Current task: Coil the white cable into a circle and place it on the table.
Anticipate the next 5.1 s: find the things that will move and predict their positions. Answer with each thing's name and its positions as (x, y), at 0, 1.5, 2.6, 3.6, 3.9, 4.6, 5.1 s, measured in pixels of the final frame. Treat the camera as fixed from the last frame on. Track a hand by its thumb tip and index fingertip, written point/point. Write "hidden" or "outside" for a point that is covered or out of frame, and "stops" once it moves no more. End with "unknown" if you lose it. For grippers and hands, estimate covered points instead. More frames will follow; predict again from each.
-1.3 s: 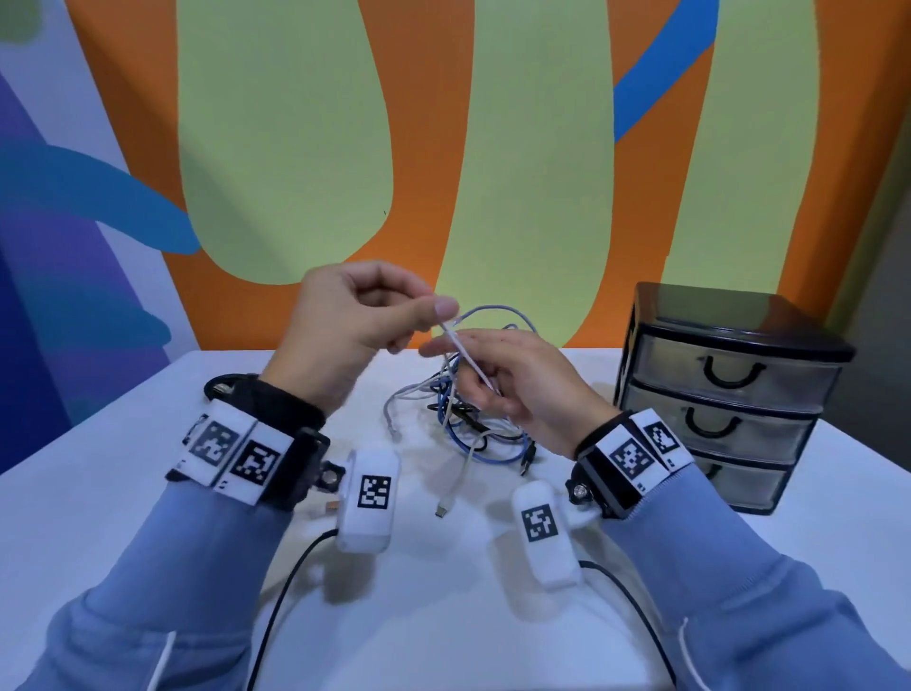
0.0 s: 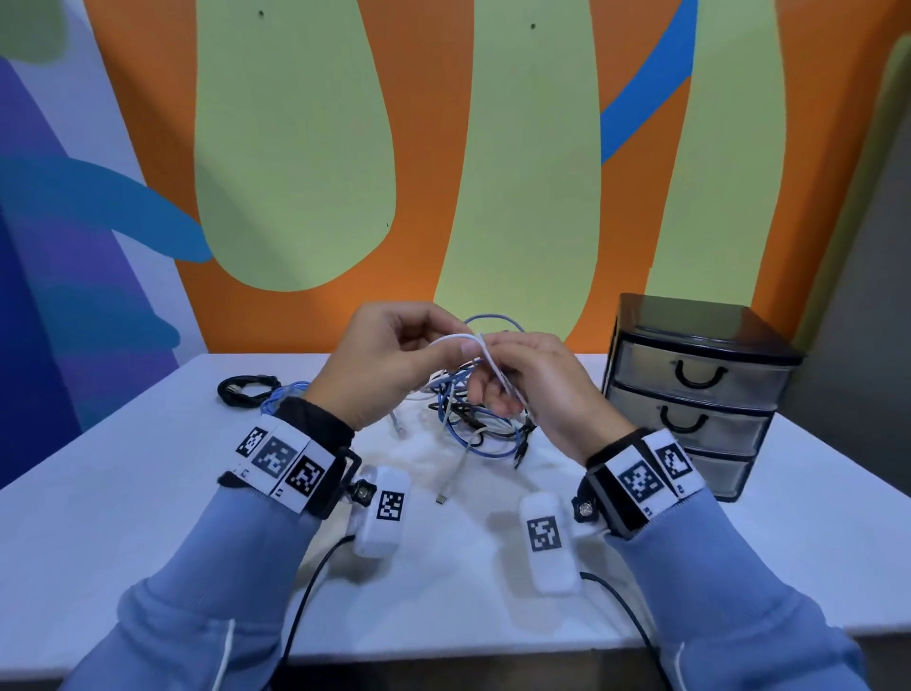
white USB cable: (487, 356) (468, 462) (472, 462) (464, 485) (454, 467) (481, 501) (474, 496)
left hand: (473, 344)/(467, 345) (435, 455)/(450, 450) (456, 457)/(454, 411) (466, 479)/(448, 412) (467, 457)/(430, 472) (417, 451)/(418, 470) (400, 437)/(412, 471)
right hand: (483, 351)/(462, 369) (492, 397)/(497, 432) (519, 412)/(492, 454) (506, 429)/(475, 439) (496, 433)/(475, 459) (525, 439)/(494, 449) (526, 444)/(503, 464)

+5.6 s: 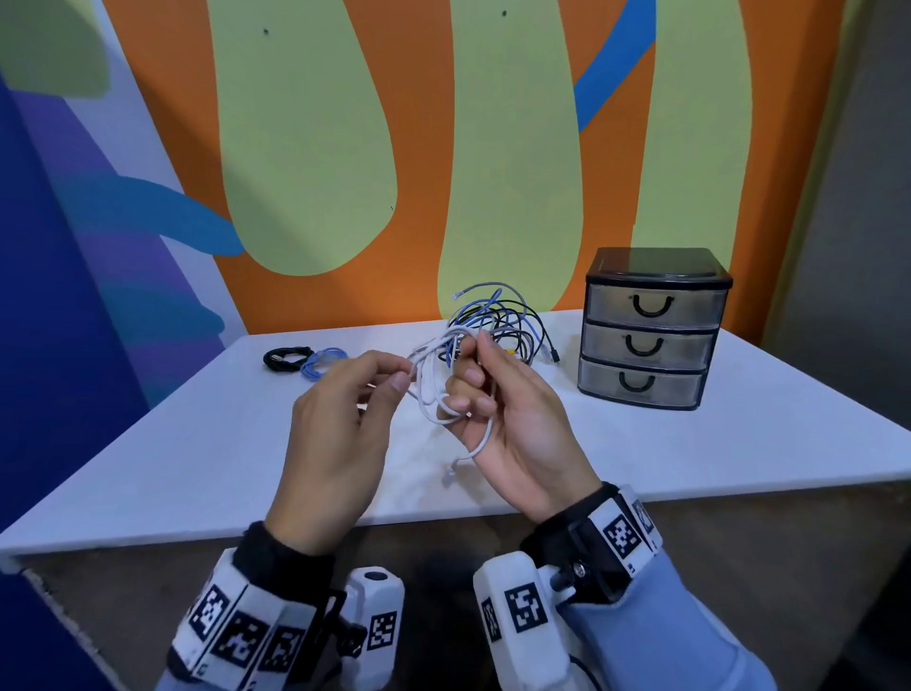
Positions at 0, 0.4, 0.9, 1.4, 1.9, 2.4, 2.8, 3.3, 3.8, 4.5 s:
white USB cable: (447, 382) (426, 377) (437, 389) (445, 376) (458, 379) (491, 396) (464, 391) (454, 381) (457, 390) (456, 419)
left hand: (398, 375)/(417, 376) (442, 382)/(431, 368) (442, 395)/(437, 395) (365, 354)/(373, 352) (392, 363)/(403, 354) (488, 417)/(492, 410) (470, 390)/(451, 372) (460, 405)/(447, 365) (436, 379)/(440, 367) (464, 373)/(465, 361)
right hand: (482, 335)/(459, 349) (458, 342)/(439, 363) (464, 358)/(449, 386) (493, 343)/(480, 365) (496, 348)/(462, 334) (506, 345)/(472, 346) (477, 358)/(442, 360) (470, 365)/(448, 363) (472, 364)/(444, 366) (479, 354)/(489, 402)

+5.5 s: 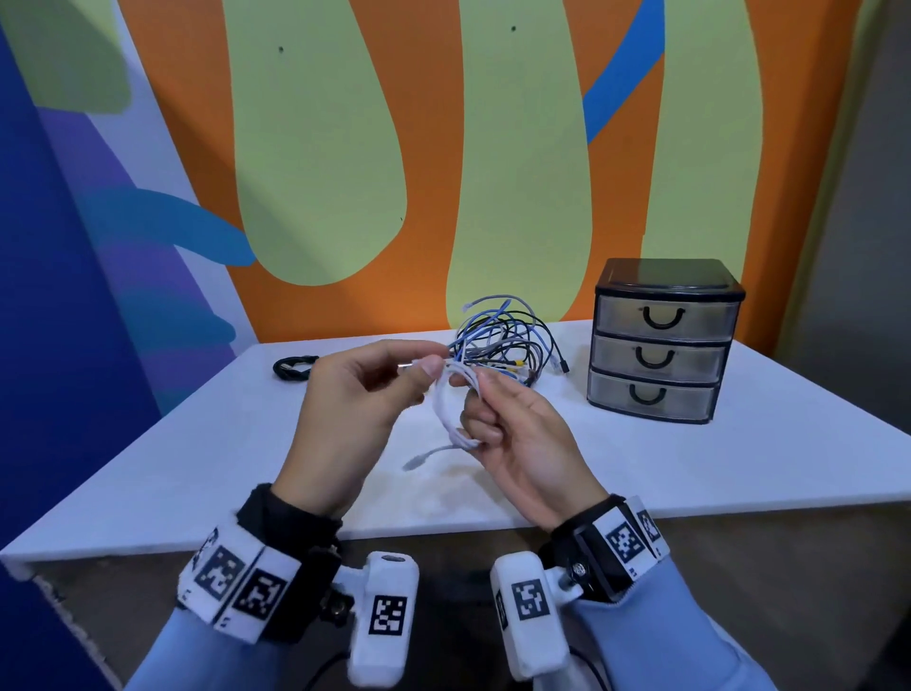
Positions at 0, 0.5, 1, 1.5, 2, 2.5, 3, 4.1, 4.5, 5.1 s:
white USB cable: (453, 405) (425, 441) (455, 389) (446, 390) (465, 381) (456, 389) (467, 381) (455, 386) (470, 400) (445, 401)
left hand: (433, 365)/(442, 355) (397, 357)/(403, 355) (427, 353)/(453, 384) (403, 377)/(425, 351) (440, 391)/(448, 379) (448, 386)/(433, 361) (428, 366)/(397, 333) (407, 366)/(390, 347) (447, 414)/(451, 396) (426, 388)/(422, 376)
right hand: (480, 376)/(452, 380) (449, 395)/(435, 422) (478, 354)/(453, 382) (447, 362)/(437, 368) (479, 365)/(461, 337) (477, 362)/(479, 362) (493, 351)/(484, 377) (473, 362)/(474, 379) (462, 373)/(459, 373) (461, 376)/(452, 372)

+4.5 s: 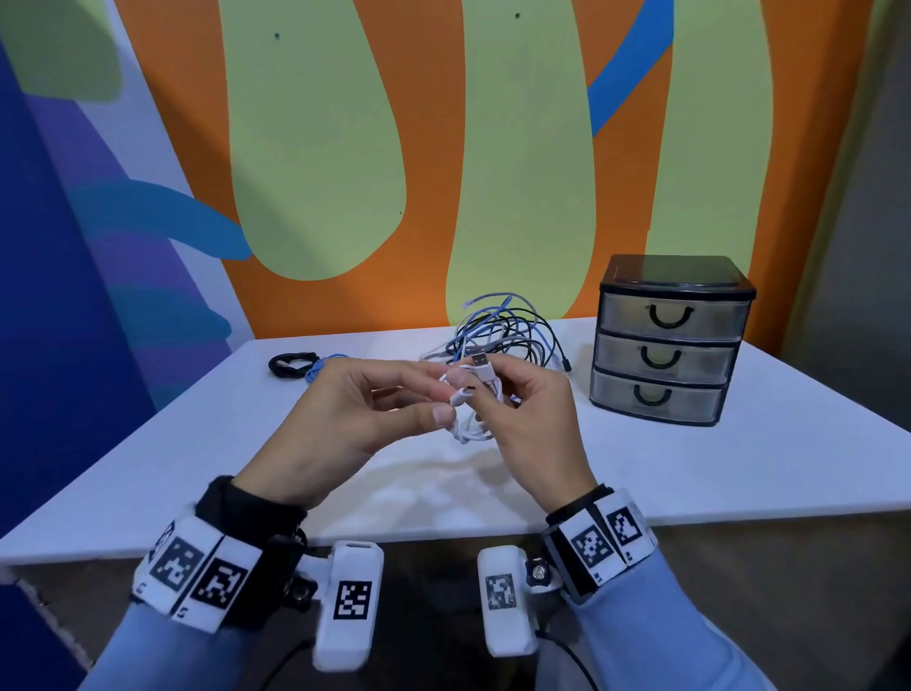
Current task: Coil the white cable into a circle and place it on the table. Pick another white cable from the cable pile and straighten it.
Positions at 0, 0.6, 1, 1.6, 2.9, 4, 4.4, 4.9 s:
white USB cable: (470, 402) (444, 402) (431, 392) (338, 428) hidden hidden hidden hidden
thin white cable: hidden hidden hidden (474, 407) (454, 268) (411, 348) (513, 355) (499, 333)
tangled pile of cables: (504, 332) (504, 332) (504, 332) (504, 332) (476, 353) (507, 373) (505, 366) (511, 382)
left hand: (445, 416)/(450, 398) (423, 388)/(420, 376) (411, 381)/(410, 372) (319, 422)/(311, 428) (424, 219)/(420, 226) (368, 226)/(381, 253) (425, 326)/(415, 324) (489, 337)/(503, 318)
right hand: (461, 373)/(458, 373) (460, 376)/(450, 372) (442, 403)/(452, 358) (505, 344)/(461, 300) (500, 363)/(496, 342) (542, 369)/(512, 383) (531, 332)/(523, 353) (491, 325)/(508, 306)

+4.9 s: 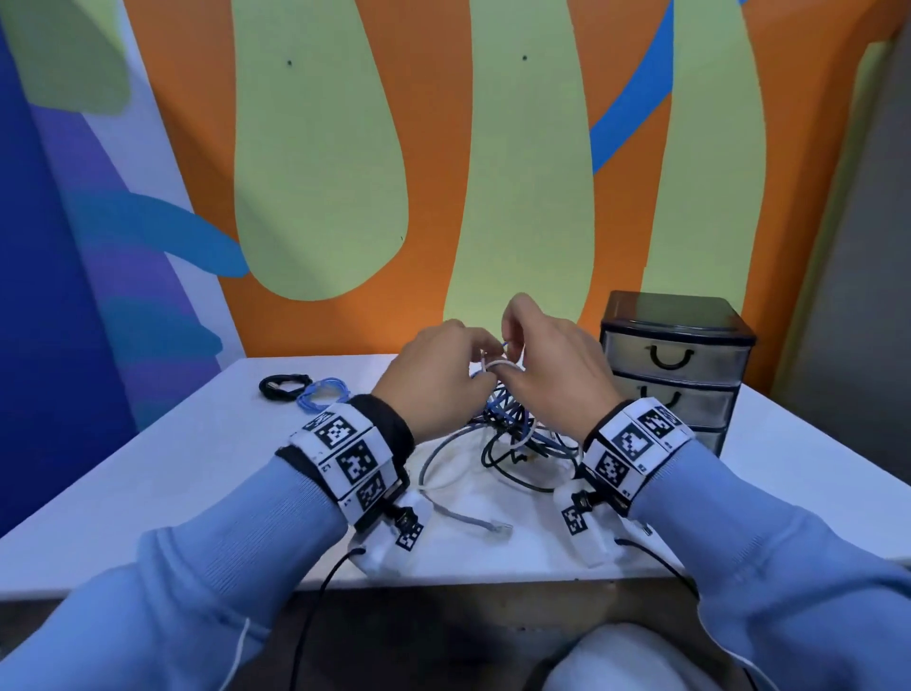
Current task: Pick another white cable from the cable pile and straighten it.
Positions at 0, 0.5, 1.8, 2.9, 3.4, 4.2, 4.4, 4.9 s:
thin white cable: (498, 366) (493, 356) (453, 290) (494, 310) (435, 274) (461, 287) (465, 315) (508, 326)
tangled pile of cables: (517, 427) (512, 432) (516, 419) (499, 356) (503, 364) (505, 367) (505, 367) (506, 382)
left hand: (490, 371)/(504, 353) (491, 374)/(486, 395) (448, 314)/(425, 283) (475, 321)/(482, 324) (395, 265)/(403, 269) (442, 260)/(461, 325) (463, 251)/(490, 308) (547, 336)/(515, 356)
right hand: (492, 359)/(510, 341) (487, 338)/(503, 362) (509, 341)/(506, 368) (479, 324)/(486, 327) (503, 351)/(495, 339) (513, 336)/(511, 336) (509, 345)/(506, 337) (512, 347)/(519, 356)

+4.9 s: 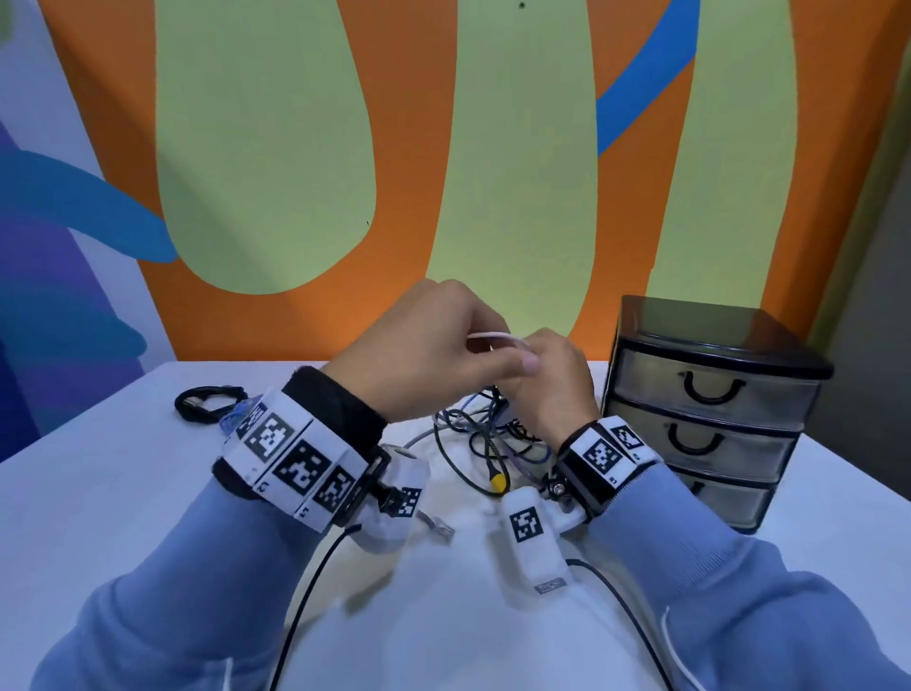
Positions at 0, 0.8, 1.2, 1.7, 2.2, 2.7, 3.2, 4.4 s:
thin white cable: (492, 336) (373, 275) (530, 342) (467, 324) (469, 343) (424, 257) (398, 251) (492, 325)
tangled pile of cables: (488, 435) (498, 413) (503, 409) (491, 404) (486, 416) (492, 397) (480, 391) (489, 380)
left hand: (547, 359)/(501, 384) (321, 278)/(325, 271) (470, 392)/(471, 357) (459, 294)/(448, 329) (464, 312)/(458, 343) (386, 219)/(398, 250) (338, 216)/(354, 251) (478, 313)/(462, 329)
right hand: (497, 364)/(506, 376) (538, 368)/(501, 341) (533, 351)/(514, 313) (541, 373)/(503, 336) (501, 340)/(481, 324) (509, 393)/(506, 366) (497, 363)/(490, 363) (525, 343)/(504, 327)

